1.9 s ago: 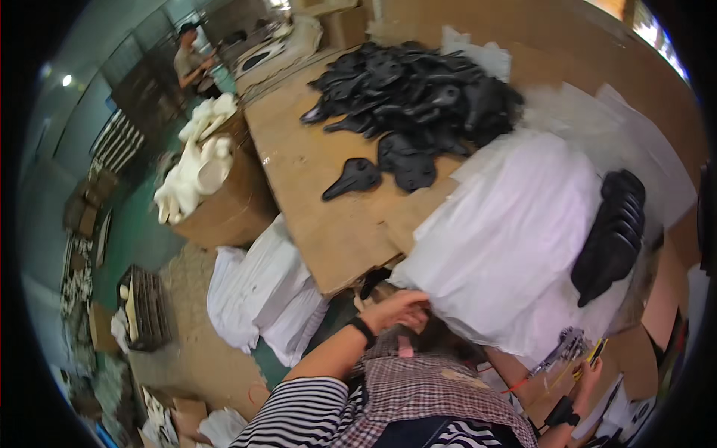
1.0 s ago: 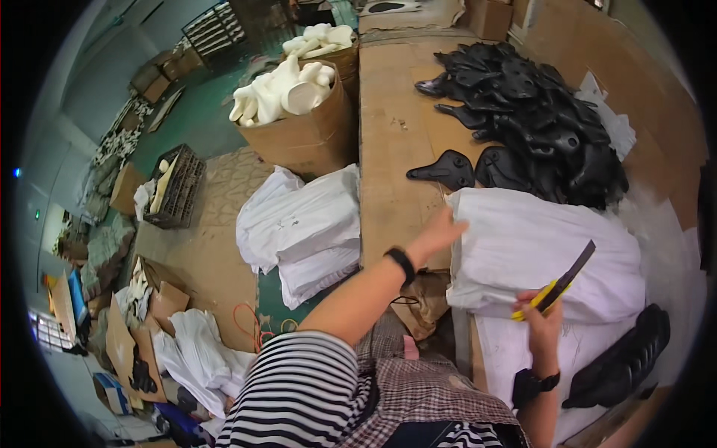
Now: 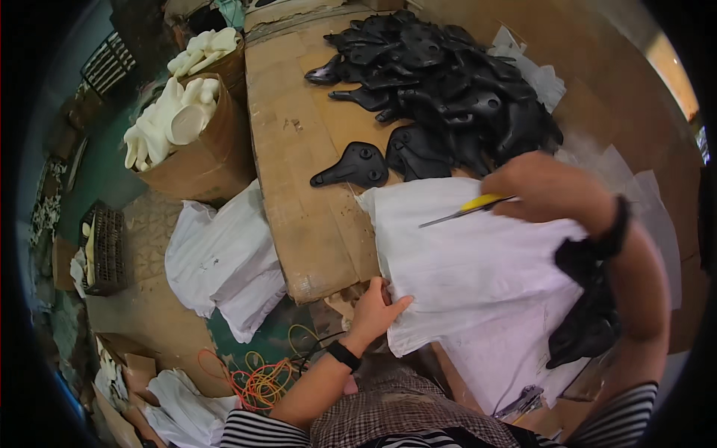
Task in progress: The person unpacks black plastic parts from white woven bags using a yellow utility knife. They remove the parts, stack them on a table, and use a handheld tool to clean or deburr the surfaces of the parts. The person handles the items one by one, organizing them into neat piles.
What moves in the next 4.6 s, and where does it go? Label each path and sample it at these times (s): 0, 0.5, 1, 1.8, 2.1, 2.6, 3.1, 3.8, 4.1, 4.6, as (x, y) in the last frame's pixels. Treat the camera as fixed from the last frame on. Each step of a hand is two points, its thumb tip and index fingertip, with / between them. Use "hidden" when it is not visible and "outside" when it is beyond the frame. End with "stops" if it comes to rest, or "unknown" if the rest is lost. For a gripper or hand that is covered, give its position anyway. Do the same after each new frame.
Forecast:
yellow utility knife: (475, 205) (493, 215) (532, 198) (541, 193) (506, 186) (517, 214) (575, 204) (600, 224) (637, 234) (608, 238)
white woven bag: (476, 258) (470, 255) (489, 248) (486, 251) (480, 251) (482, 254) (504, 243) (555, 244) stops
left hand: (410, 300)/(388, 290) (409, 307)/(387, 293) (450, 268)/(437, 241) (425, 257)/(422, 253) (428, 267)/(429, 267) (433, 283)/(435, 281) (515, 252)/(504, 239) (550, 260)/(538, 264) (539, 274)/(530, 274) (569, 284)/(561, 284)
right hand: (502, 214)/(495, 198) (509, 222)/(501, 212) (546, 204)/(541, 194) (557, 194)/(552, 190) (522, 195)/(517, 188) (536, 213)/(533, 208) (584, 200)/(586, 201) (608, 233)/(607, 226) (640, 241)/(639, 233) (613, 249)/(610, 240)

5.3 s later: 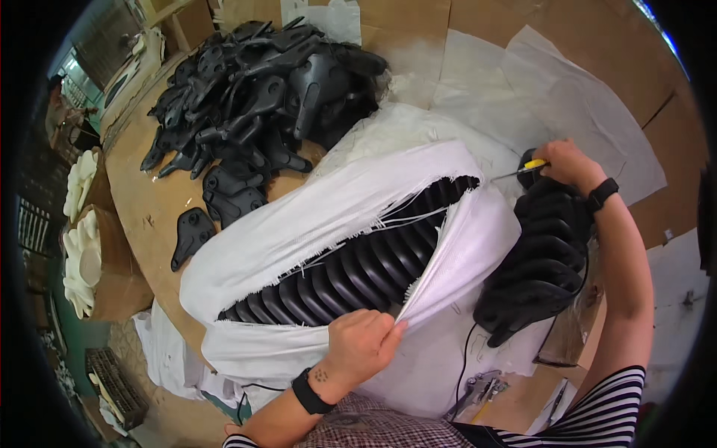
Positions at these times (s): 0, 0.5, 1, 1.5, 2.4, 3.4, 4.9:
yellow utility knife: (531, 166) (520, 166) (450, 229) (229, 332) (215, 341) (225, 368) (248, 374)
white woven bag: (353, 260) (373, 253) (319, 277) (266, 293) (259, 308) (263, 332) (258, 321)
left hand: (403, 321)/(384, 334) (396, 328)/(383, 333) (301, 347)/(286, 329) (247, 370)/(242, 362) (242, 380)/(235, 372) (248, 382)/(246, 374) (290, 396)/(293, 387)
right hand: (543, 173)/(535, 162) (533, 176)/(527, 166) (461, 250)/(462, 235) (245, 342)/(244, 327) (228, 350)/(230, 337) (236, 380)/(237, 377) (253, 388)/(258, 381)

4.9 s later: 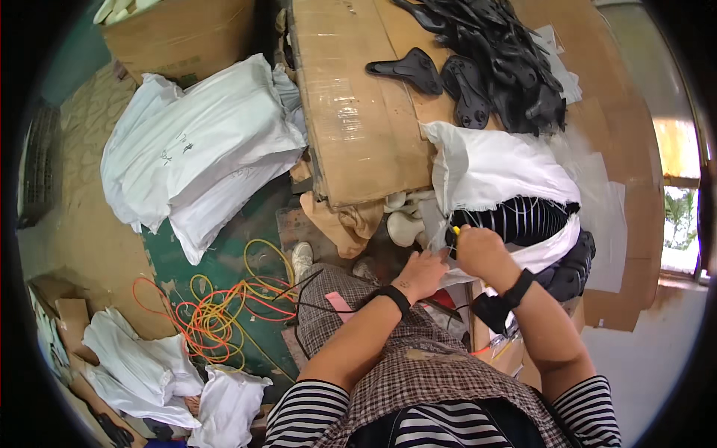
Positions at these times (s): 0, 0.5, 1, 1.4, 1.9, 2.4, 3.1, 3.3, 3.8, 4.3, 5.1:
yellow utility knife: (456, 232) (444, 250) (451, 285) (505, 275) (557, 258) (559, 276) (542, 255) (562, 261) (567, 253) (557, 278) (575, 252)
white woven bag: (504, 196) (499, 209) (494, 212) (469, 204) (476, 199) (486, 202) (469, 188) (486, 204) (502, 205) (494, 217) (486, 224)
left hand: (436, 275)/(443, 267) (424, 272)/(429, 271) (420, 294)/(428, 287) (388, 247)/(381, 237) (528, 190)/(529, 168) (540, 147)/(539, 145) (529, 117)/(527, 115) (560, 180)/(562, 173) (591, 191)/(591, 193) (580, 213)/(579, 214) (575, 218)/(575, 219)
right hand: (456, 249)/(466, 243) (445, 269)/(447, 268) (460, 299)/(459, 285) (511, 283)/(517, 262) (553, 257)/(560, 251) (557, 272)/(565, 269) (552, 258)/(546, 248) (567, 255)/(569, 250) (569, 258)/(571, 259) (564, 288)/(564, 285) (581, 257)/(582, 257)

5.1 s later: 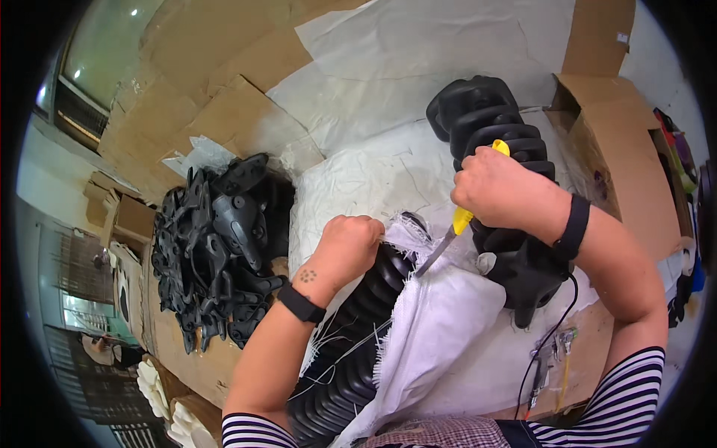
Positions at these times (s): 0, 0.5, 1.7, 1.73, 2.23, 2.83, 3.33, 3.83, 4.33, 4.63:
yellow utility knife: (460, 221) (380, 236) (613, 328) (617, 329) (625, 326) hidden hidden hidden hidden hidden
white woven bag: (398, 330) (385, 322) (349, 316) (349, 316) (349, 316) (345, 319) (341, 286) (315, 314) (330, 327) (343, 312)
left hand: (375, 241)/(380, 235) (303, 270)/(314, 262) (207, 301)/(209, 295) (202, 312)/(204, 305) (224, 440)/(225, 437) outside outside outside outside outside
right hand: (479, 200)/(479, 197) (402, 214)/(388, 217) (602, 327)/(604, 336) (607, 328)/(608, 342) (635, 293)/(645, 282) (363, 381)/(336, 377) (409, 322)/(404, 319) (384, 390)/(367, 384) (384, 419)/(383, 412) (402, 405)/(394, 397)

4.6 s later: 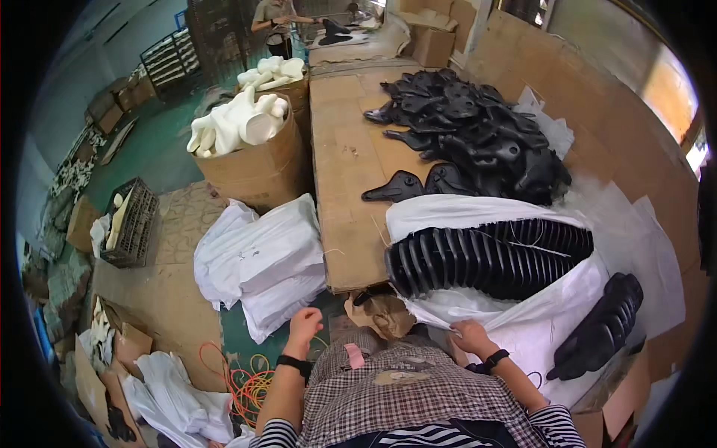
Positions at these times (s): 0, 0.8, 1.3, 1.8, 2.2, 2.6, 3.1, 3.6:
white woven bag: (493, 269) (482, 260) (485, 268) (485, 273) stops
stack of black plastic saddle shells: (443, 262) (443, 262) (454, 265) (456, 270) (459, 267) (459, 266) (452, 253) (454, 247)
left hand: (323, 314)/(325, 313) (383, 284)/(382, 284) (419, 275)/(411, 264) (413, 266)/(403, 259) (420, 248)/(418, 246) (410, 254)/(412, 258) (431, 226)/(428, 231) (435, 233)/(415, 236)
right hand: (457, 338)/(458, 329) (453, 326)/(452, 321) (462, 323)/(459, 313) (530, 261)/(535, 254) (532, 267)/(535, 258) (524, 274)/(528, 263) (429, 332)/(425, 308) (402, 326)/(393, 306)

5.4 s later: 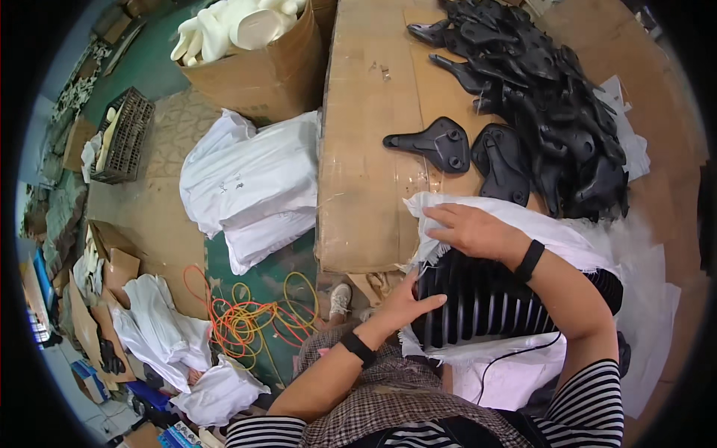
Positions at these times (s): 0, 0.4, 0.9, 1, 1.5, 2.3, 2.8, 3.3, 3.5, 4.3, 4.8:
stack of black plastic saddle shells: (470, 297) (477, 290) (476, 283) (473, 283) (457, 291) (470, 280) (455, 268) (517, 334) (583, 393) (631, 370) (625, 350)
left hand: (444, 300)/(437, 274) (451, 305)/(441, 279) (421, 300)/(420, 279) (422, 293)/(421, 275) (393, 301)/(404, 276) (378, 290)/(395, 264) (386, 268)/(390, 262) (435, 279)/(440, 270) (551, 283)/(550, 270) (646, 324)/(646, 321) (601, 268)/(600, 241)
right hand: (448, 246)/(429, 231) (438, 204)/(433, 198) (504, 220)/(510, 227) (530, 259)/(537, 268) (503, 324)/(513, 320) (540, 311)/(549, 304) (528, 285)/(520, 278) (537, 439)/(584, 378) outside/(596, 443) (618, 388)/(620, 410) (618, 367)/(616, 385)

